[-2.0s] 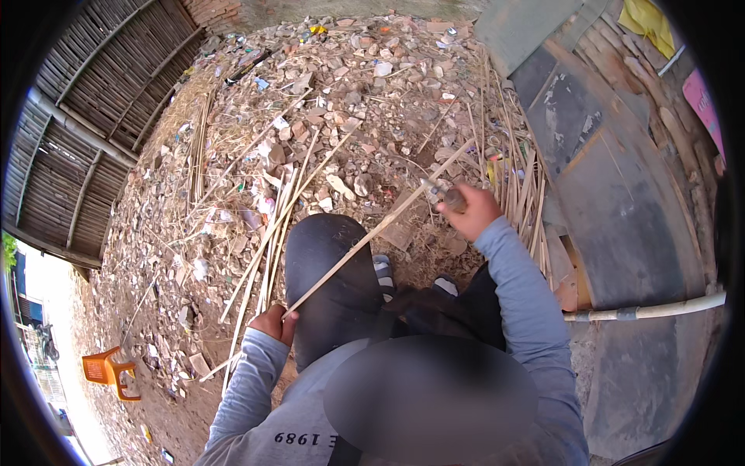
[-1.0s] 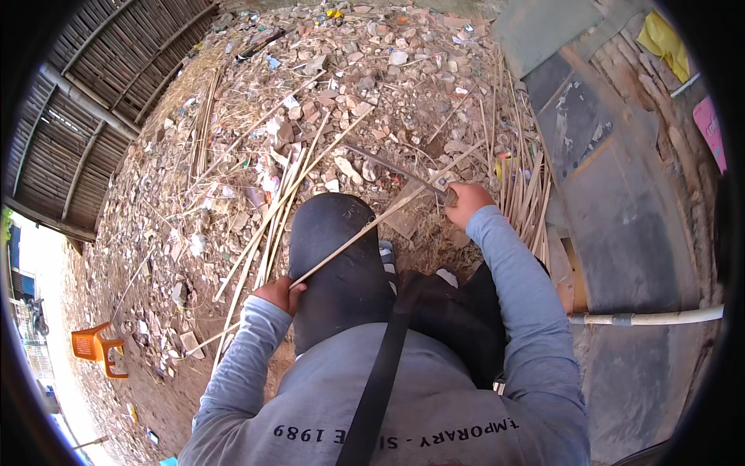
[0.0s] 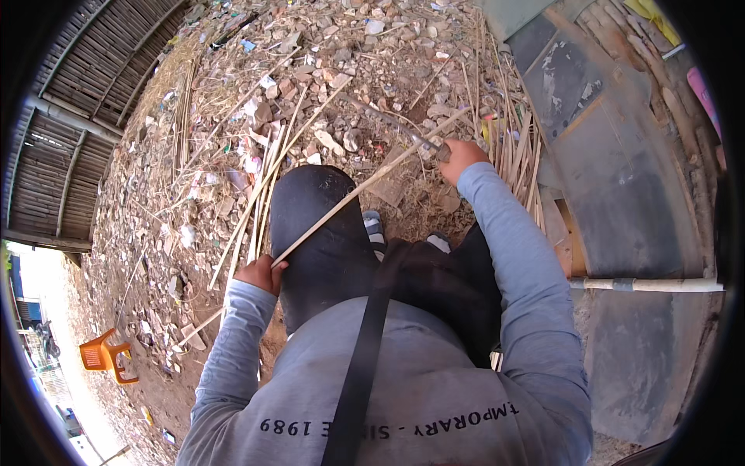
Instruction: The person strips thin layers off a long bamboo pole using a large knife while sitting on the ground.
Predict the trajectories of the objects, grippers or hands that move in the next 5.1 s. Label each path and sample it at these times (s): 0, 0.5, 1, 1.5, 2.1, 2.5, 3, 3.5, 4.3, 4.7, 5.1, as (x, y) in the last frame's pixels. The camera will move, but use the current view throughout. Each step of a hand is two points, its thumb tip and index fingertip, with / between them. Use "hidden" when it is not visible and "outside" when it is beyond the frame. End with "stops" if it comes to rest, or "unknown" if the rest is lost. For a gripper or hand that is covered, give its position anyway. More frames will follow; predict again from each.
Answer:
long bamboo strip: (332, 213) (328, 213) (332, 212) (332, 213) (327, 216) (330, 216) (334, 213) (333, 214) (323, 231) (328, 236) (332, 239)
large knife: (399, 126) (380, 133) (408, 136) (431, 110) (391, 138) (409, 130) (422, 126) (460, 119) (484, 102) (372, 155) (347, 180)
left hand: (282, 264)/(267, 270) (280, 267)/(264, 273) (282, 265)/(267, 271) (281, 263)/(266, 270) (279, 266)/(263, 275) (278, 267)/(262, 275) (278, 264)/(263, 271) (276, 264)/(259, 272) (272, 283)/(259, 281) (277, 294)/(266, 299) (287, 294)/(271, 304)
right hand: (440, 169)/(441, 153) (436, 172)/(436, 150) (451, 166)/(452, 147) (467, 152)/(468, 138) (457, 160)/(458, 146) (467, 160)/(468, 146) (474, 158)/(474, 142) (488, 154)/(490, 142) (482, 139)/(489, 129) (434, 177)/(439, 166) (416, 195)/(419, 182)

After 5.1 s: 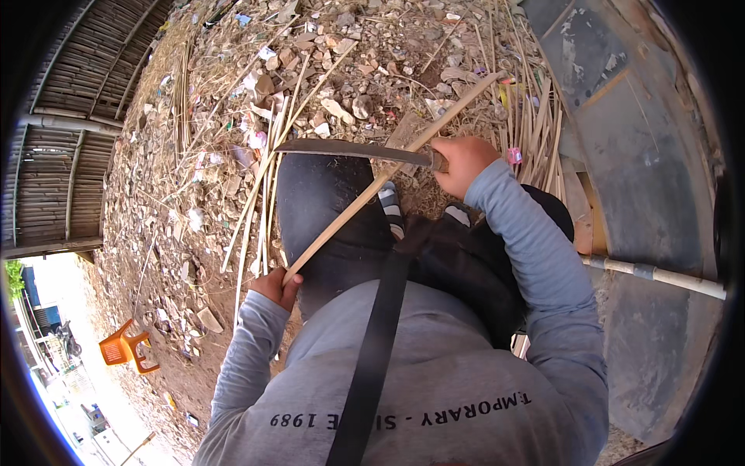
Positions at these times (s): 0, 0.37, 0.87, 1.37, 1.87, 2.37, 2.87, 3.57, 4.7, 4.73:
long bamboo strip: (348, 213) (345, 202) (344, 197) (347, 197) (349, 190) (350, 192) (350, 194) (348, 193) (355, 181) (354, 182)
large knife: (363, 150) (358, 145) (386, 106) (365, 138) (394, 102) (386, 116) (442, 86) (467, 83) (538, 70) (536, 64)
left hand: (301, 275)/(285, 284) (300, 266)/(286, 276) (299, 261)/(286, 272) (295, 260)/(283, 269) (296, 258)/(285, 264) (295, 261)/(283, 269) (288, 263)/(279, 267) (283, 264)/(279, 268) (289, 269)/(284, 276) (289, 268)/(283, 275)
right hand: (440, 166)/(442, 152) (435, 158)/(433, 140) (448, 141)/(448, 127) (443, 151)/(441, 133) (453, 139)/(453, 122) (459, 140)/(460, 118) (482, 131)/(485, 110) (492, 126)/(492, 109) (520, 112)/(527, 111) (518, 109)/(525, 108)

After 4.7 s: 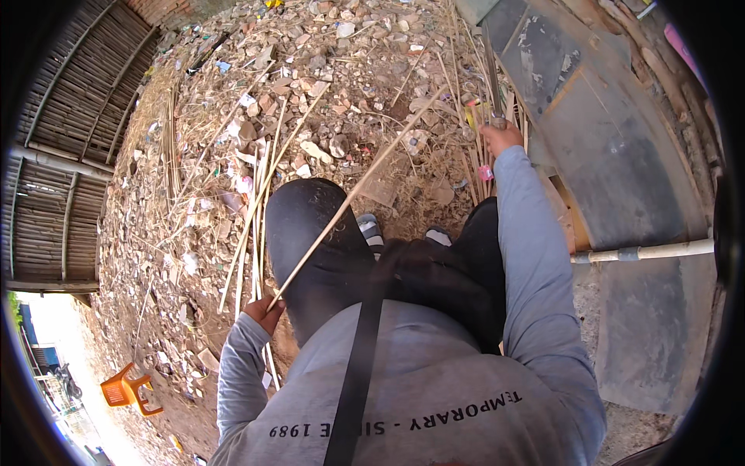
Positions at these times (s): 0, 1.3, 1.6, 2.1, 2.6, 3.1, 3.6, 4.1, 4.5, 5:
long bamboo strip: (335, 219) (328, 223) (328, 206) (331, 208) (330, 200) (330, 202) (335, 200) (335, 191) (335, 184) (331, 186)
large knife: (492, 84) (444, 69) (360, 139) (334, 182) (339, 145) (339, 151) (336, 175) (361, 133) (349, 141) (357, 130)
left hand: (283, 302)/(277, 310) (261, 305)/(252, 299) (270, 298)/(265, 308) (273, 293)/(269, 305) (278, 284)/(270, 295) (275, 282)/(267, 293) (272, 285)/(264, 294) (268, 282)/(262, 291) (271, 277)/(267, 285) (265, 279)/(263, 294)
right hand: (480, 130)/(487, 128) (439, 127)/(440, 118) (415, 156)/(425, 145) (399, 179)/(405, 169) (401, 173)/(400, 160) (401, 166)/(402, 153) (408, 164)/(406, 153) (415, 165)/(413, 152) (407, 162)/(406, 151) (412, 161)/(411, 142)

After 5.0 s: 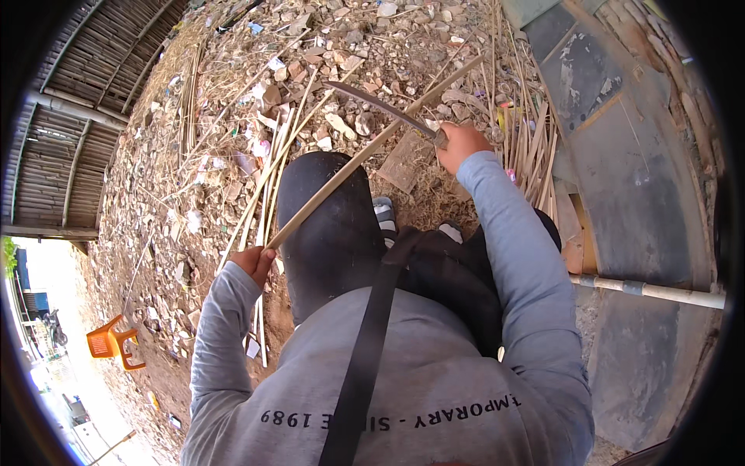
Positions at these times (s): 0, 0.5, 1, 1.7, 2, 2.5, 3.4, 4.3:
long bamboo strip: (355, 162) (356, 174) (363, 178) (370, 178) (364, 179) (357, 171) stops
large knife: (390, 110) (388, 121) (394, 121) (376, 153) (363, 150) (387, 118) (392, 115) (391, 108)
left hand: (272, 248)/(267, 263) (271, 265)/(263, 277) (275, 264)/(267, 270) (273, 266)/(268, 270) (274, 263)/(267, 273) (278, 258)/(271, 272) (263, 274)/(255, 282) (254, 276)/(249, 282)
right hand: (441, 150)/(443, 131) (438, 155)/(445, 143) (450, 153)/(454, 143) (447, 170)/(448, 155) (433, 169)/(435, 152) (436, 149)/(436, 133) (442, 151)/(442, 135) (441, 147)/(440, 129)

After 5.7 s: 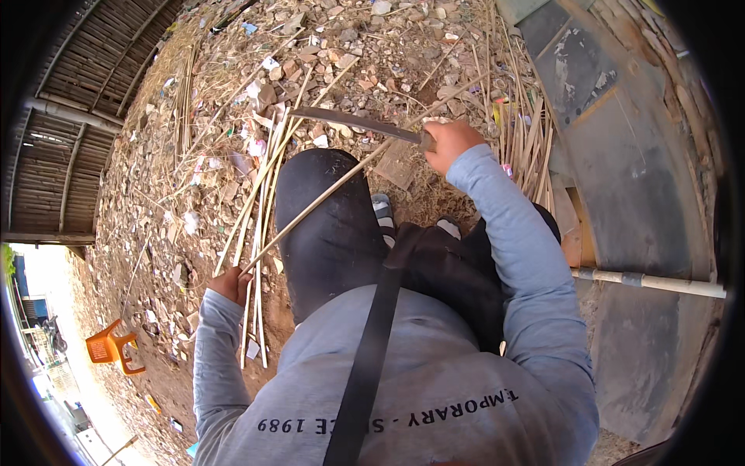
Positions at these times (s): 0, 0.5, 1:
large knife: (367, 123) (404, 97) (405, 99)
right hand: (434, 150)/(435, 132) (448, 136)/(450, 120) (454, 140)/(454, 130)

